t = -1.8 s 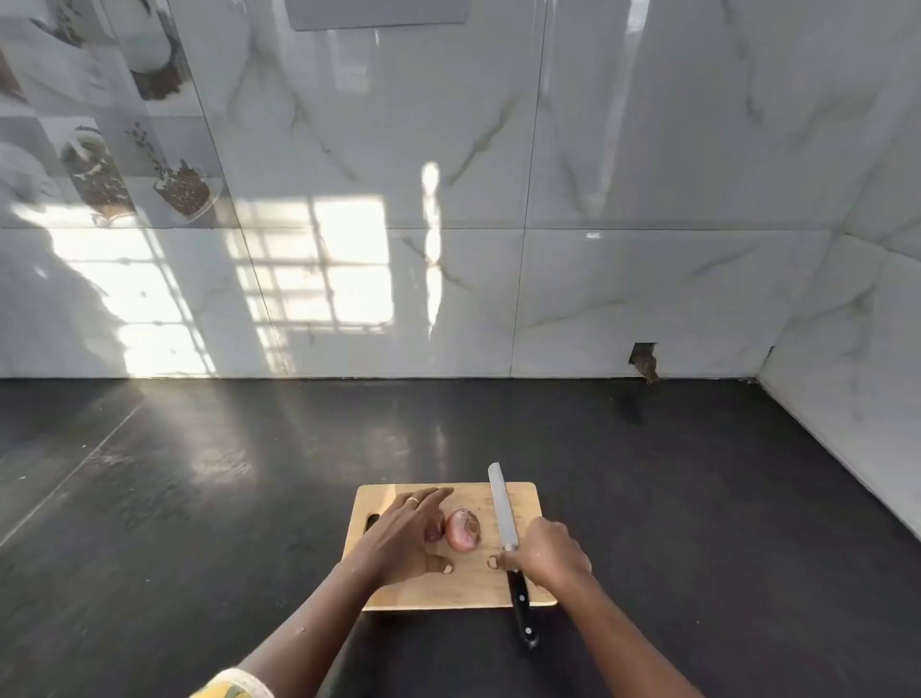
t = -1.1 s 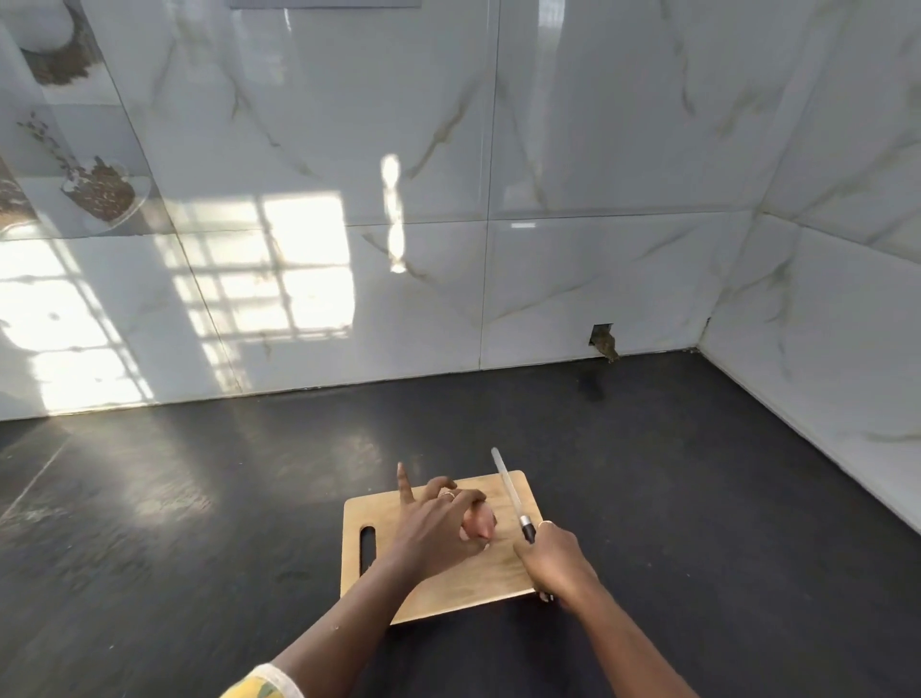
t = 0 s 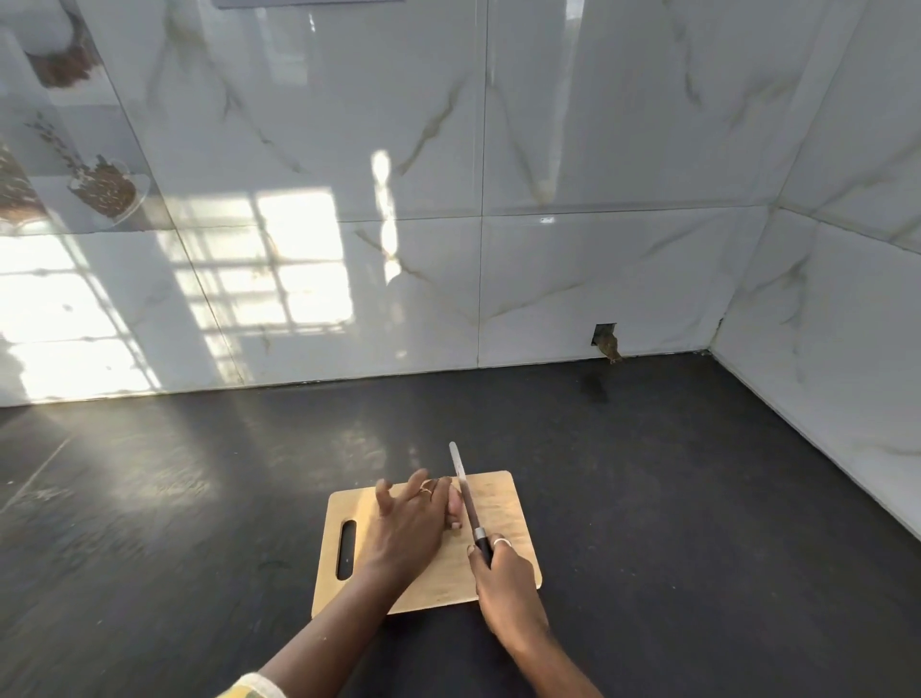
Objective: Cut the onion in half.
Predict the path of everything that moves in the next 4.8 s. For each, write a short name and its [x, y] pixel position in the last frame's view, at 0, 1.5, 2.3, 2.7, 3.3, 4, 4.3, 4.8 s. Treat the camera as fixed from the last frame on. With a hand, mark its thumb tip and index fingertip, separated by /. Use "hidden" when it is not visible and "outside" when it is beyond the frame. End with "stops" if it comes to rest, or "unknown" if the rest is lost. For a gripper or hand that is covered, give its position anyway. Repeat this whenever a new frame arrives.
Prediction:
black-handled knife: [476, 528] [475, 525] [465, 523] [465, 508] [462, 498] [466, 511] [464, 503] [478, 524]
left hand: [427, 517]/[440, 511] [449, 519]/[452, 474] [458, 510]/[457, 477] [459, 509]/[452, 472] [456, 505]/[453, 474] [454, 513]/[452, 478] [448, 510]/[450, 477] [448, 502]/[451, 462]
right hand: [474, 540]/[472, 547] [484, 536]/[483, 531] [478, 547]/[468, 527] [479, 517]/[465, 511] [476, 512]/[462, 509] [483, 529]/[471, 517] [475, 522]/[469, 508] [493, 540]/[481, 536]

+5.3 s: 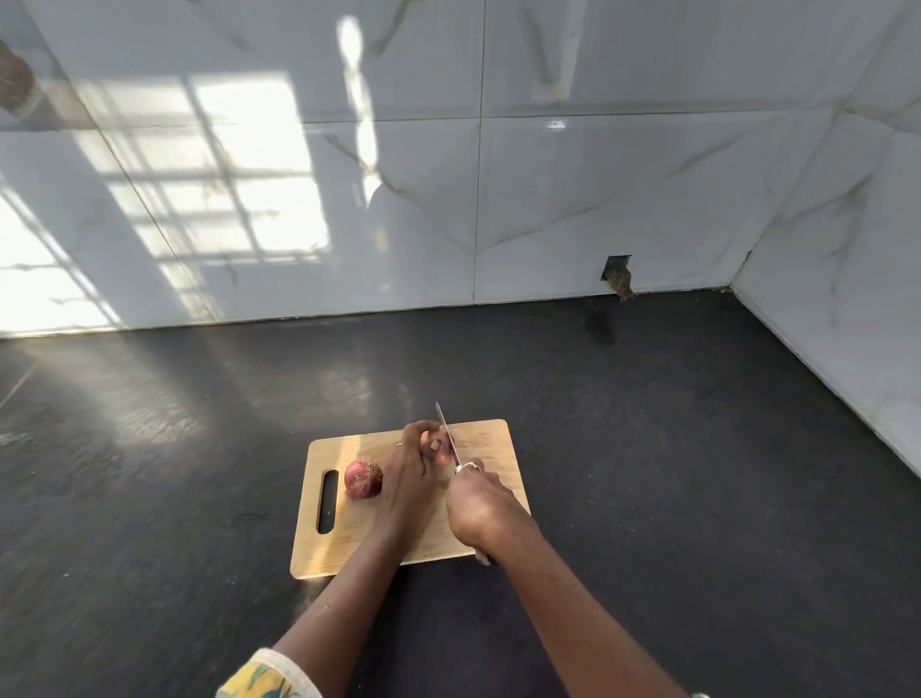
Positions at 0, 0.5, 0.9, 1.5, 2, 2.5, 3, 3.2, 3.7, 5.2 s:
black-handled knife: [459, 469] [461, 462] [454, 465] [451, 466] [457, 472] [479, 444] [475, 440] [476, 436] [462, 442] [441, 462]
pinkish red onion: [439, 448] [443, 446] [436, 443] [432, 439] [434, 443] [444, 442] [428, 466] [426, 470] [420, 458] [417, 452]
dark red onion: [363, 479] [363, 479] [363, 479] [363, 479] [363, 479] [363, 479] [357, 482] [355, 478] [352, 473] [346, 470]
left hand: [436, 437]/[435, 427] [445, 461]/[441, 423] [441, 451]/[438, 420] [431, 441]/[431, 417] [439, 446]/[435, 417] [452, 448]/[435, 428] [443, 481]/[445, 443] [431, 494]/[432, 452] [422, 474]/[407, 420] [414, 471]/[420, 436]
right hand: [480, 508]/[466, 480] [473, 481]/[461, 477] [467, 495]/[456, 480] [467, 485]/[456, 470] [467, 489]/[462, 474] [447, 465]/[458, 466] [443, 479]/[456, 474] [452, 473]/[457, 469] [448, 462]/[446, 471] [443, 480]/[440, 462]

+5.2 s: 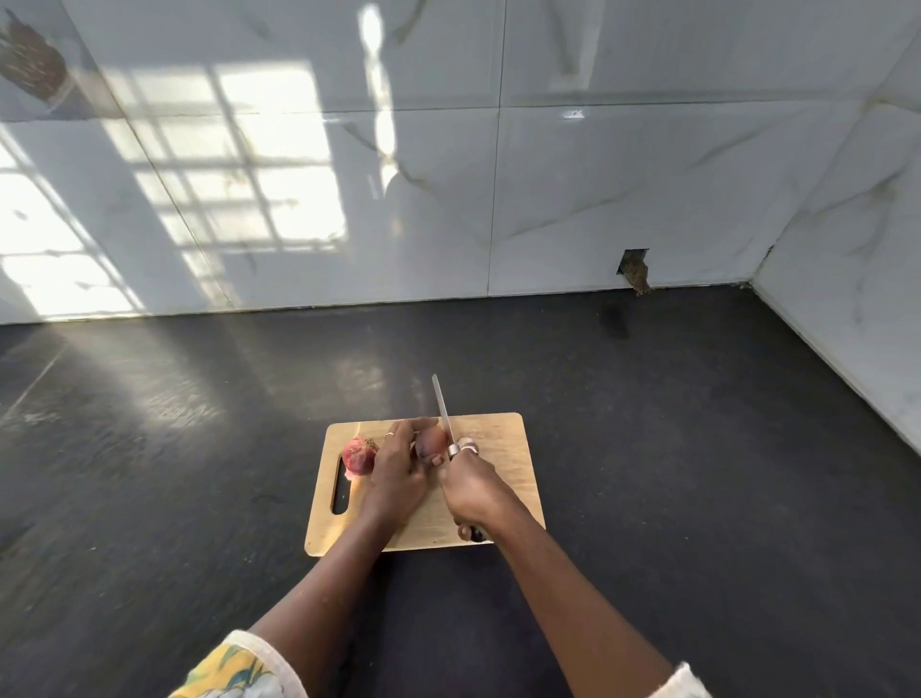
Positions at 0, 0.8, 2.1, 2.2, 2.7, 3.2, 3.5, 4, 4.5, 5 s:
left hand: [427, 459]/[433, 424] [430, 447]/[428, 416] [442, 431]/[443, 425] [437, 431]/[439, 422] [429, 422]/[435, 411] [425, 478]/[446, 433] [427, 458]/[424, 421] [433, 428]/[435, 413] [431, 428]/[429, 412] [428, 429]/[425, 408]
right hand: [455, 468]/[453, 451] [462, 482]/[459, 467] [457, 493]/[455, 475] [455, 478]/[455, 457] [471, 484]/[462, 480] [449, 477]/[449, 480] [449, 463]/[453, 482] [456, 473]/[456, 471] [446, 469]/[445, 467] [456, 477]/[453, 478]

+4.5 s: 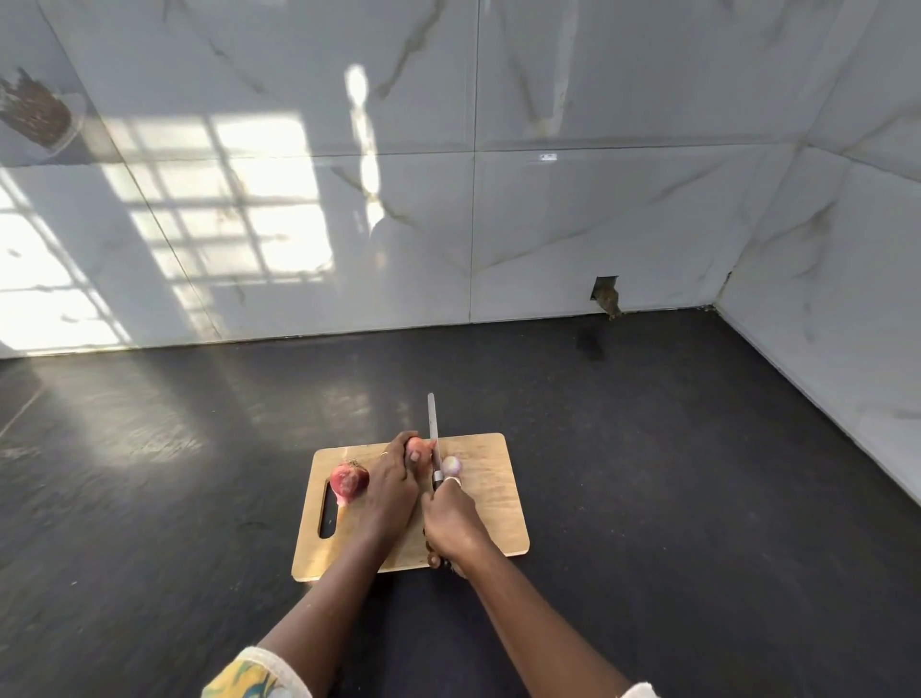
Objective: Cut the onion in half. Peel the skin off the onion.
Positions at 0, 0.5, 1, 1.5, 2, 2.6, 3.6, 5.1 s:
black-handled knife: [437, 472] [439, 483] [437, 486] [446, 480] [494, 497] [498, 503] [489, 505] [489, 505]
pinkish red onion: [419, 452] [416, 453] [415, 454] [413, 454] [415, 457] [417, 467] [420, 477] [401, 470]
dark red onion: [348, 481] [348, 481] [348, 481] [348, 481] [348, 481] [348, 481] [351, 484] [327, 487]
left hand: [416, 448]/[414, 434] [413, 449]/[410, 429] [415, 450]/[412, 437] [407, 452]/[403, 434] [416, 453]/[417, 436] [431, 478]/[423, 440] [433, 496]/[418, 452] [415, 470]/[402, 455]
right hand: [432, 488]/[430, 487] [442, 496]/[439, 498] [434, 500]/[435, 500] [447, 489]/[455, 488] [497, 513]/[505, 493] [479, 467]/[474, 461] [440, 462]/[437, 453] [459, 465]/[445, 466]

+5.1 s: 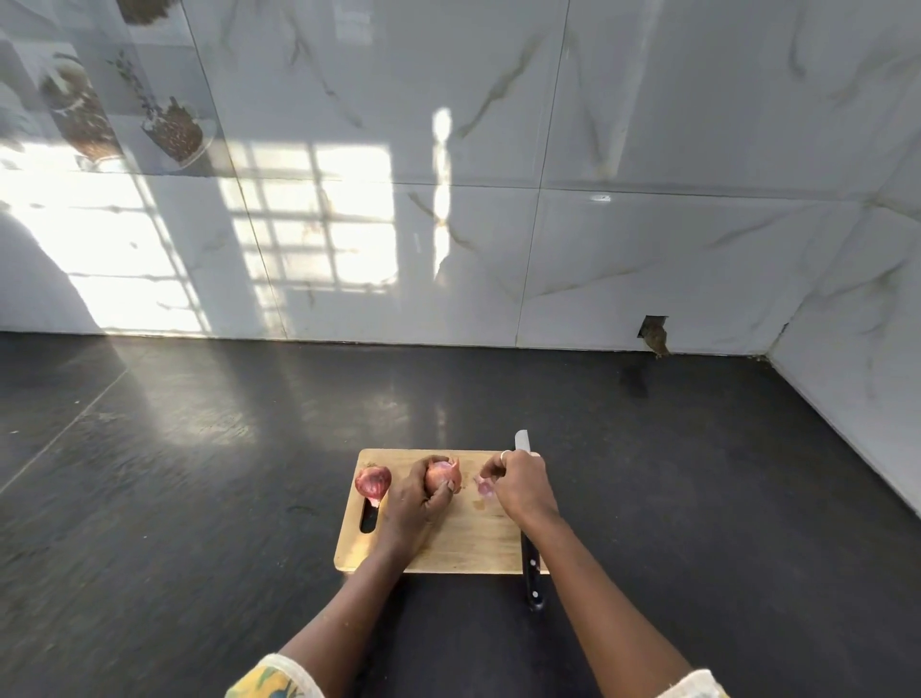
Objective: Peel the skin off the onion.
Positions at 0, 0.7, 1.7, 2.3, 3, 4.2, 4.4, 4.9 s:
scrap of onion skin: hidden hidden hidden hidden [450, 478] [476, 573] stops
left hand: [456, 478]/[443, 462] [450, 472]/[446, 458] [466, 500]/[449, 462] [459, 483]/[445, 457] [438, 465]/[440, 459] [430, 444]/[455, 454] [430, 451]/[454, 476] [441, 484]/[436, 461]
right hand: [497, 480]/[483, 479] [495, 461]/[489, 458] [458, 474]/[450, 464] [477, 476]/[461, 472] [476, 491]/[463, 505] [440, 489]/[446, 458] [447, 495]/[450, 460] [446, 490]/[452, 464]

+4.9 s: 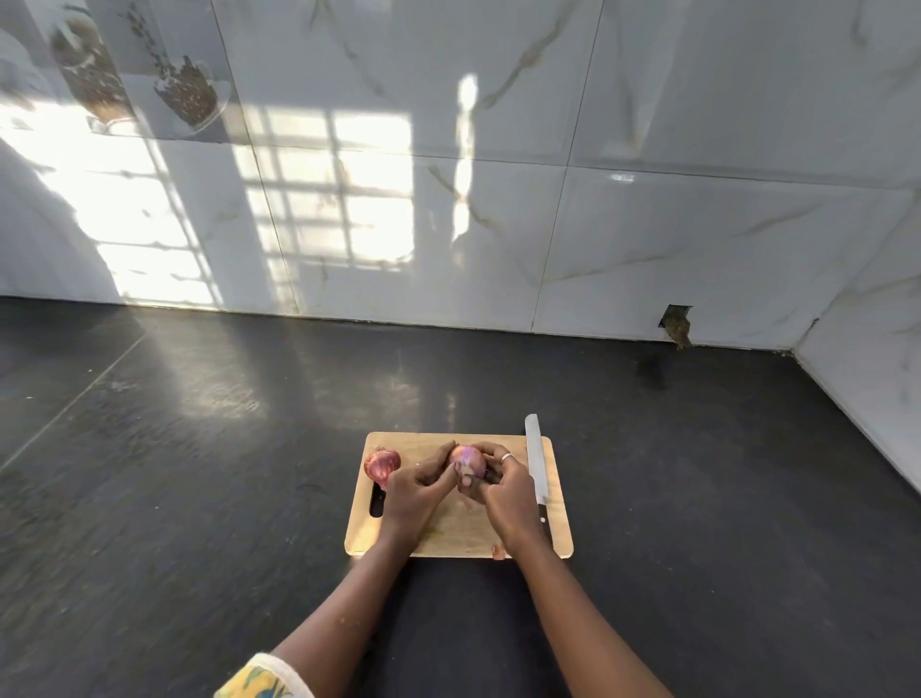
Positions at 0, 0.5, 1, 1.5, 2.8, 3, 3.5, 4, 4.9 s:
left hand: [453, 469]/[449, 445] [451, 472]/[451, 451] [450, 472]/[451, 464] [451, 472]/[448, 450] [451, 471]/[450, 458] [448, 471]/[449, 451] stops
right hand: [458, 475]/[465, 449] [460, 482]/[469, 449] [461, 482]/[471, 449] [462, 479]/[470, 449] [462, 483]/[473, 447] [461, 481]/[473, 446] [463, 470]/[479, 437] [481, 472]/[484, 437] [477, 463]/[485, 435]

